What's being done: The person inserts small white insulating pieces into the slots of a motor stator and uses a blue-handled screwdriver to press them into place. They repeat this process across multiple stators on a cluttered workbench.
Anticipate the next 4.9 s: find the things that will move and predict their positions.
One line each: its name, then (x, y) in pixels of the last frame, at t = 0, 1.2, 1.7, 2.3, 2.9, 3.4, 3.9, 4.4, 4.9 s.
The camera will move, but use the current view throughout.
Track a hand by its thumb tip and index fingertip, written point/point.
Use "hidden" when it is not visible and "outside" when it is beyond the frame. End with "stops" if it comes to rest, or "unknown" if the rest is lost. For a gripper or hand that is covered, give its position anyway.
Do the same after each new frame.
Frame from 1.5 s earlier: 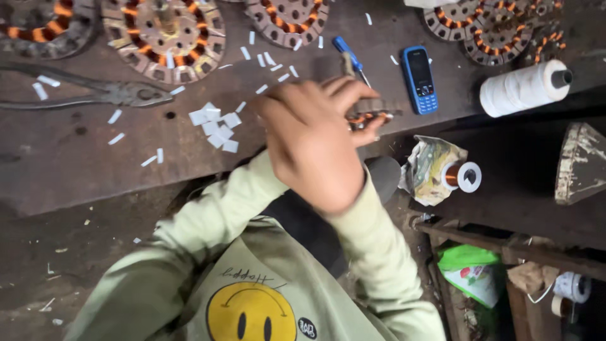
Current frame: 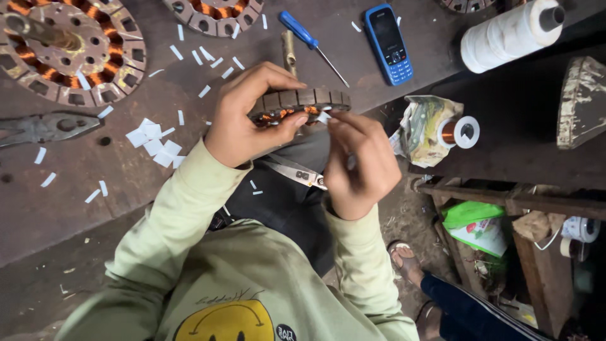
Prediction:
copper-wound motor stator with shaft: (299, 102) (301, 103) (303, 106) (306, 104) (308, 112) (301, 123) (299, 145) (295, 123) (304, 102)
small white insulating piece: (324, 117) (313, 108) (316, 109) (319, 110) hidden hidden hidden hidden hidden
left hand: (301, 118)/(293, 91) (301, 118)/(293, 89) (303, 123)/(301, 92) (294, 126)/(296, 94) (298, 125)/(302, 94) (315, 138)/(302, 105) (297, 159)/(298, 126) (304, 134)/(297, 103) (322, 115)/(306, 83)
right hand: (335, 130)/(339, 127) (321, 132)/(319, 113) (317, 137)/(315, 116) (338, 140)/(321, 117) (339, 141)/(325, 116) (308, 151)/(335, 97) (299, 172)/(318, 128) (302, 143)/(321, 106) (225, 164)/(237, 144)

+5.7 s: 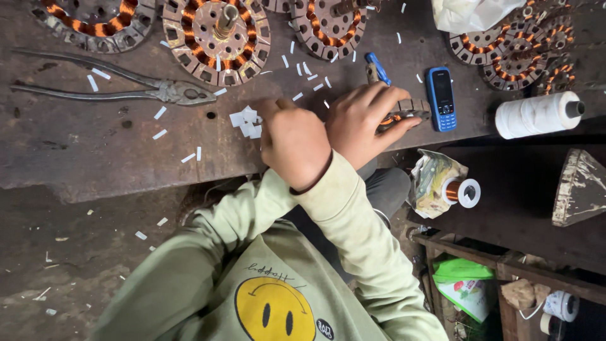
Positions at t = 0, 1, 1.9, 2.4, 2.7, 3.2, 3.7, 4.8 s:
copper-wound motor stator with shaft: (398, 114) (393, 130) (394, 134) (403, 132) (401, 128) (390, 145) (389, 141) (387, 136)
blue-handled screwdriver: (379, 70) (379, 70) (404, 88) (415, 65) (463, 84) (385, 114) hidden (446, 144)
small white insulating piece: hidden (430, 157) hidden hidden (406, 115) stops
left hand: (415, 119)/(399, 98) (397, 150)/(393, 118) (397, 148)/(398, 117) (407, 151)/(405, 119) (407, 142)/(405, 114) (391, 160)/(391, 129) (388, 152)/(389, 124) (391, 151)/(401, 122)
right hand: (271, 133)/(270, 121) (434, 161)/(445, 155) (412, 120)/(414, 107) (403, 73)/(419, 72) (496, 86)/(516, 75) (372, 101)/(383, 86) (372, 116)/(370, 99) (429, 142)/(460, 137)

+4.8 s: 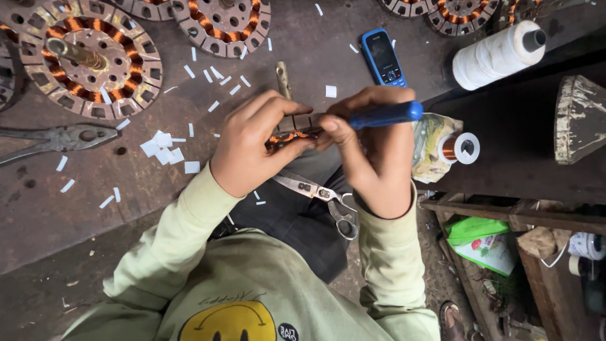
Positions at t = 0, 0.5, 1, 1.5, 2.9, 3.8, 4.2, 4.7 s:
blue-handled screwdriver: (358, 120) (367, 157) (401, 129) (358, 140) (255, 176) (342, 56) (343, 63) (343, 63)
small white insulating piece: (330, 91) (330, 91) (330, 91) (330, 91) (330, 91) (330, 91) (329, 108) (327, 131)
left hand: (305, 142)/(301, 110) (308, 144)/(299, 116) (308, 143)/(297, 115) (303, 141)/(292, 116) (282, 143)/(283, 121) (289, 147)/(275, 121) stops
right hand: (334, 125)/(362, 112) (349, 142)/(374, 142) (392, 122)/(410, 121) (341, 129)/(369, 118) (285, 172)/(280, 137) (349, 66)/(354, 50) (343, 110)/(334, 94) (346, 151)/(330, 132)

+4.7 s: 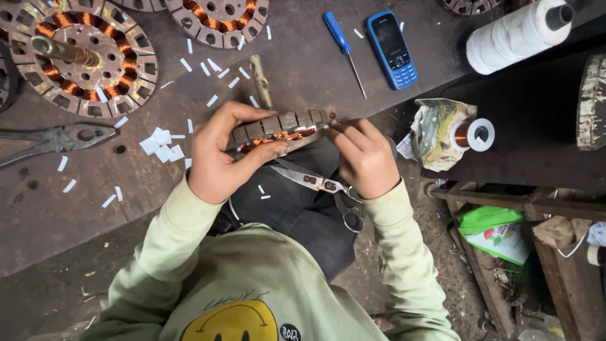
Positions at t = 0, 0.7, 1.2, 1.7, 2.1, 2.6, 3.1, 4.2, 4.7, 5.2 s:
copper-wound motor stator with shaft: (279, 130) (277, 129) (276, 128) (272, 129) (274, 128) (278, 128) (276, 160) (266, 133) (271, 129) (272, 134)
small white insulating piece: (324, 126) (284, 142) (279, 136) (276, 136) (281, 134) (285, 135) (280, 156) (276, 139) hidden hidden
left hand: (280, 145)/(265, 117) (280, 144)/(267, 120) (277, 143)/(267, 119) (280, 141)/(271, 118) (282, 142)/(272, 117) (292, 147)/(276, 115) (278, 178)/(271, 152) (273, 147)/(265, 117) (272, 141)/(266, 114) (279, 147)/(273, 118)
right hand: (344, 146)/(326, 127) (304, 161)/(295, 144) (293, 170)/(286, 147) (296, 166)/(284, 143) (295, 167)/(287, 150) (292, 166)/(328, 100) (276, 184)/(301, 146) (251, 175)/(293, 115) (244, 179)/(290, 113) (251, 178)/(296, 113)

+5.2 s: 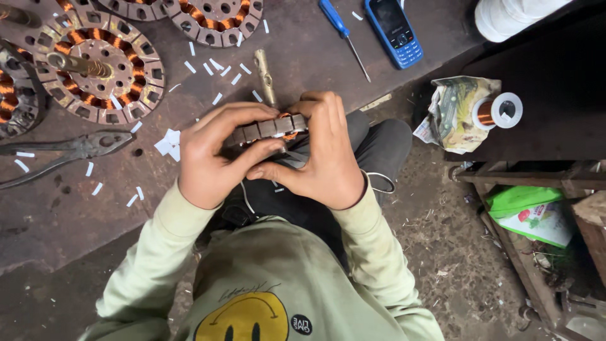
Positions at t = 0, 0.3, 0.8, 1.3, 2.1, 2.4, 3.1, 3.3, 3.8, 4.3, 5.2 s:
copper-wound motor stator with shaft: (269, 131) (273, 134) (282, 117) (281, 115) (280, 128) (282, 143) (292, 142) (293, 138) (290, 138) (300, 145) (309, 137)
blue-handled screwdriver: (347, 37) (347, 37) (341, 33) (351, 8) (357, 110) (356, 171) (333, 179) (325, 181) hidden hidden (319, 207)
left hand: (276, 143)/(268, 114) (274, 147)/(271, 120) (286, 134)/(277, 99) (289, 123)/(279, 94) (291, 139)/(278, 108) (297, 163)/(272, 134) (307, 166)/(285, 136) (308, 160)/(284, 132) (306, 157)/(281, 131) (306, 166)/(295, 142) (313, 169)/(310, 143)
right hand: (252, 175)/(292, 107) (255, 184)/(297, 117) (339, 43)/(338, 25) (335, 5)/outside (367, 116)/(346, 100) (350, 175)/(355, 155) (336, 205)/(324, 169) (330, 192)/(322, 171) (326, 206)/(316, 161) (330, 198)/(324, 164) (327, 173)/(322, 176)

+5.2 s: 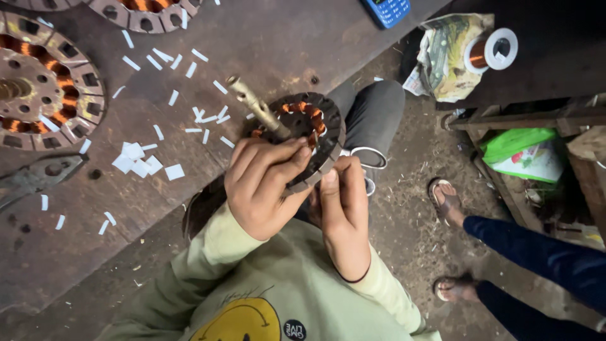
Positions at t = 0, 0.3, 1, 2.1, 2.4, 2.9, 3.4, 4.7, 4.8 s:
copper-wound motor stator with shaft: (301, 140) (303, 143) (298, 137) (283, 129) (282, 131) (273, 134) (277, 135) (290, 120) (280, 120)
blue-handled screwdriver: (320, 194) (321, 207) hidden (313, 149) (327, 179) (324, 171) (315, 164) (386, 129) (349, 128)
left hand: (311, 174)/(304, 151) (304, 176)/(301, 150) (318, 175)/(317, 155) (282, 148)/(261, 120) (281, 146)/(268, 118) (286, 146)/(262, 116) (288, 146)/(262, 121) (305, 134)/(278, 102) (300, 134)/(274, 106)
right hand: (327, 173)/(321, 176) (328, 174)/(318, 162) (328, 189)/(339, 171) (336, 178)/(323, 155) (335, 193)/(336, 168) (338, 189)/(331, 167) (339, 211)/(318, 173) (360, 132)/(388, 110) (329, 125)/(364, 107)

